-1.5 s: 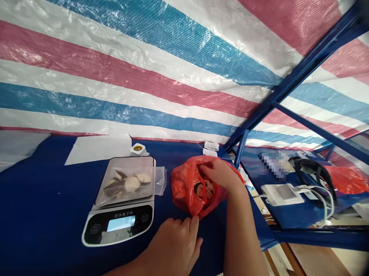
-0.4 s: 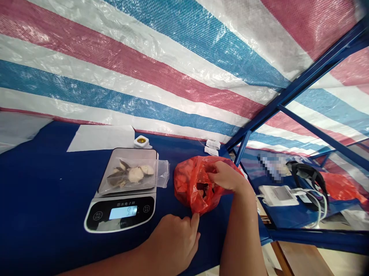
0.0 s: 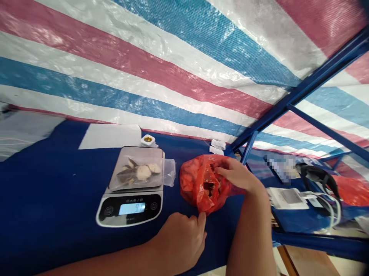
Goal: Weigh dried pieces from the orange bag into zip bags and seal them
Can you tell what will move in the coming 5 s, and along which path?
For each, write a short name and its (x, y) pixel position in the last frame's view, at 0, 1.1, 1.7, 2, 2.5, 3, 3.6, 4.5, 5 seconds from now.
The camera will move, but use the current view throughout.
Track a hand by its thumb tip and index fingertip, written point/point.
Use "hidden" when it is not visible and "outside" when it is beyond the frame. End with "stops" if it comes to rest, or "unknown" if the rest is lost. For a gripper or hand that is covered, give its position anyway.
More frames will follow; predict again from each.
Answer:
orange plastic bag: (205, 182) (199, 185) (204, 194) stops
clear zip bag of dried pieces: (142, 172) (142, 172) (142, 172) (142, 172) (142, 172) (146, 176) (140, 161) (145, 174) (145, 174)
left hand: (202, 234)/(203, 214) (204, 245)/(208, 221) (39, 162)/(52, 172) (45, 160)/(53, 171) (60, 166)/(54, 180) (64, 166)/(62, 180) (69, 167)/(66, 180) (74, 167)/(75, 178) (74, 168)/(75, 178)
right hand: (218, 172)/(220, 176) (194, 156)/(196, 156) outside unknown

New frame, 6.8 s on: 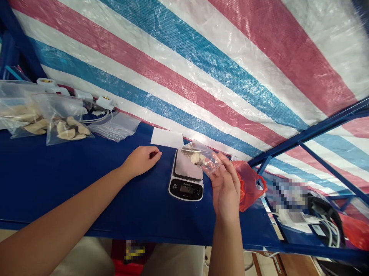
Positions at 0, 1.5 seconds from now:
clear zip bag of dried pieces: (200, 158) (192, 167)
right hand: (223, 164)/(219, 155) (215, 193)/(216, 191)

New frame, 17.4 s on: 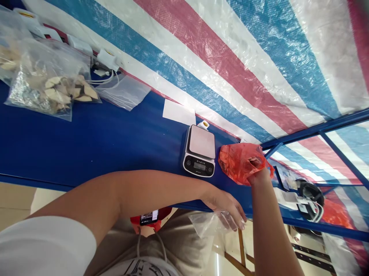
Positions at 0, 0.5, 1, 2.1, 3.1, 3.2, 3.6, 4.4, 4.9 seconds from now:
clear zip bag: (212, 223) (212, 223) (213, 223) (217, 220) stops
handful of dried pieces: hidden hidden hidden (276, 167) (256, 201) (255, 204) (254, 209) (248, 202) (236, 204)
left hand: (235, 236)/(246, 224) (236, 236)/(245, 224) (236, 235)/(245, 223) (242, 228)/(248, 214) (248, 217)/(248, 210) (248, 218)/(247, 210) (248, 223)/(245, 212) (248, 211)/(247, 215) (247, 213)/(244, 207)

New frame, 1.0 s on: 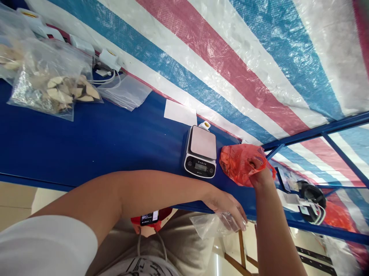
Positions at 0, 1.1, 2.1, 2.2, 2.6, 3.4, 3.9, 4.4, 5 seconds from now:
clear zip bag: (214, 225) (218, 222) (219, 217) (219, 219) stops
handful of dried pieces: hidden (278, 168) (258, 203) (256, 206) (256, 210) (250, 204) (237, 206) (236, 210) (238, 211)
left hand: (238, 237)/(246, 225) (244, 230)/(249, 215) (250, 219)/(249, 212) (250, 220)/(248, 212) (249, 225)/(247, 214) (249, 213)/(248, 216) (248, 215)/(245, 208) (247, 212)/(246, 214) (250, 224)/(247, 216)

